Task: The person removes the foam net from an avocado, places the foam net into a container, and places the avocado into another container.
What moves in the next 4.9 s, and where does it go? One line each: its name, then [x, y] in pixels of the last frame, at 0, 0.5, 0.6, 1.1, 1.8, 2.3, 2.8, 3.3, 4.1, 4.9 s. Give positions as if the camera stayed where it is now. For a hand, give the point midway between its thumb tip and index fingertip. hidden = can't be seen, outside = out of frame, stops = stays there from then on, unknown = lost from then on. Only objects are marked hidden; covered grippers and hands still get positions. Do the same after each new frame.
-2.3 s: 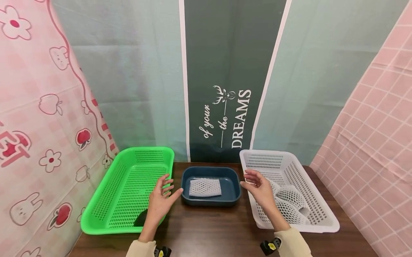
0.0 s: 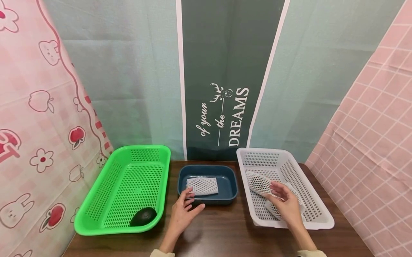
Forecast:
left hand: [202, 198] [208, 201] [210, 202] [222, 206] [234, 206] [244, 206] [250, 207] [255, 208] [260, 208] [262, 208]
right hand: [274, 190] [280, 193] [280, 193] [284, 193] [293, 192] [296, 194] [296, 199] [292, 204] [287, 207] [284, 211]

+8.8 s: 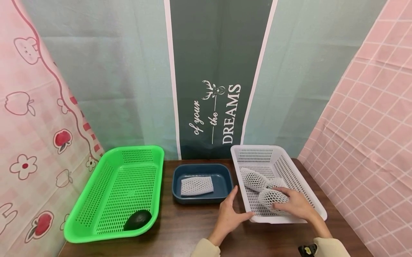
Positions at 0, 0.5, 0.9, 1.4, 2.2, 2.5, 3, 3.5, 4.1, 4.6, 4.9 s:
dark green avocado: [274, 201] [274, 200] [273, 198] [270, 195] [263, 194] [258, 197] [251, 201] [248, 203] [244, 199] [238, 194] [235, 194]
white foam net sleeve: [274, 201] [273, 200] [272, 198] [269, 195] [262, 194] [258, 197] [251, 201] [248, 203] [245, 199] [239, 194] [236, 194]
left hand: [250, 201] [244, 200] [241, 199] [239, 198] [239, 197] [239, 196] [240, 196] [241, 198] [237, 196] [230, 193] [228, 192]
right hand: [278, 199] [279, 198] [277, 197] [274, 196] [265, 196] [261, 199] [254, 203] [251, 205] [250, 200] [254, 196] [252, 196]

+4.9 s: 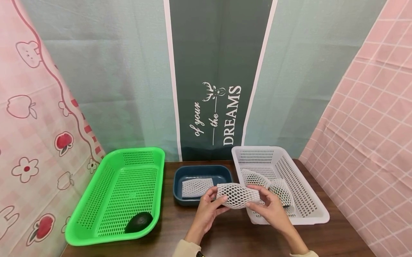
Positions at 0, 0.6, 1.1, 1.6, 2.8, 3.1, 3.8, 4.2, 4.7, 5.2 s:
dark green avocado: [236, 196] [227, 196] [220, 201] [216, 205] [208, 219] [207, 222] [206, 229] stops
white foam net sleeve: [238, 196] [228, 196] [221, 201] [216, 205] [209, 219] [208, 222] [207, 229] stops
left hand: [229, 194] [219, 197] [211, 202] [207, 209] [200, 222] [199, 225] [199, 230] [198, 231] [190, 226] [197, 230]
right hand: [253, 198] [246, 199] [238, 202] [234, 206] [226, 220] [224, 223] [223, 230] stops

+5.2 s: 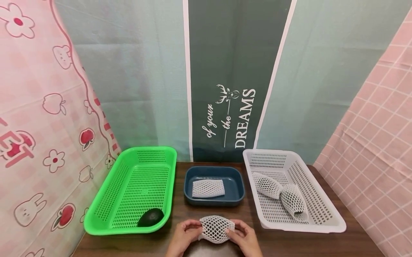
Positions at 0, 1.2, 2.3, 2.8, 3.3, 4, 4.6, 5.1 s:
dark green avocado: [215, 229] [212, 228] [205, 227] [193, 230] [191, 233] [184, 222] [168, 207] [156, 197]
white foam net sleeve: [216, 229] [217, 228] [222, 229] [222, 228] [219, 226] [220, 210] [219, 199] [219, 192]
left hand: [206, 230] [207, 229] [207, 228] [196, 230] [194, 234] [185, 221] [170, 207] [159, 198]
right hand: [232, 229] [235, 226] [240, 227] [244, 224] [239, 221] [240, 209] [238, 200] [236, 192]

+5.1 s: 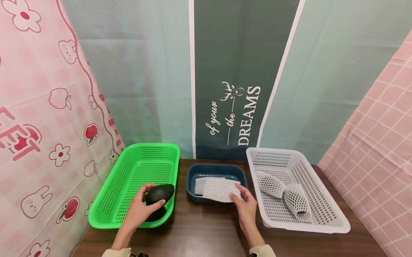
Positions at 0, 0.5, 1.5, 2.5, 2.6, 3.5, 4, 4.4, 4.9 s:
dark green avocado: [160, 194] [141, 192] [134, 202] [135, 205] [136, 204] [136, 202] stops
white foam net sleeve: [221, 190] [221, 180] [213, 182] [212, 184] [211, 184] [211, 184] [212, 180] stops
left hand: [163, 195] [144, 192] [138, 204] [138, 208] [139, 207] [138, 199] [138, 196] stops
right hand: [239, 191] [237, 181] [226, 184] [222, 189] [222, 190] [221, 190] [223, 183] [224, 181] [221, 179]

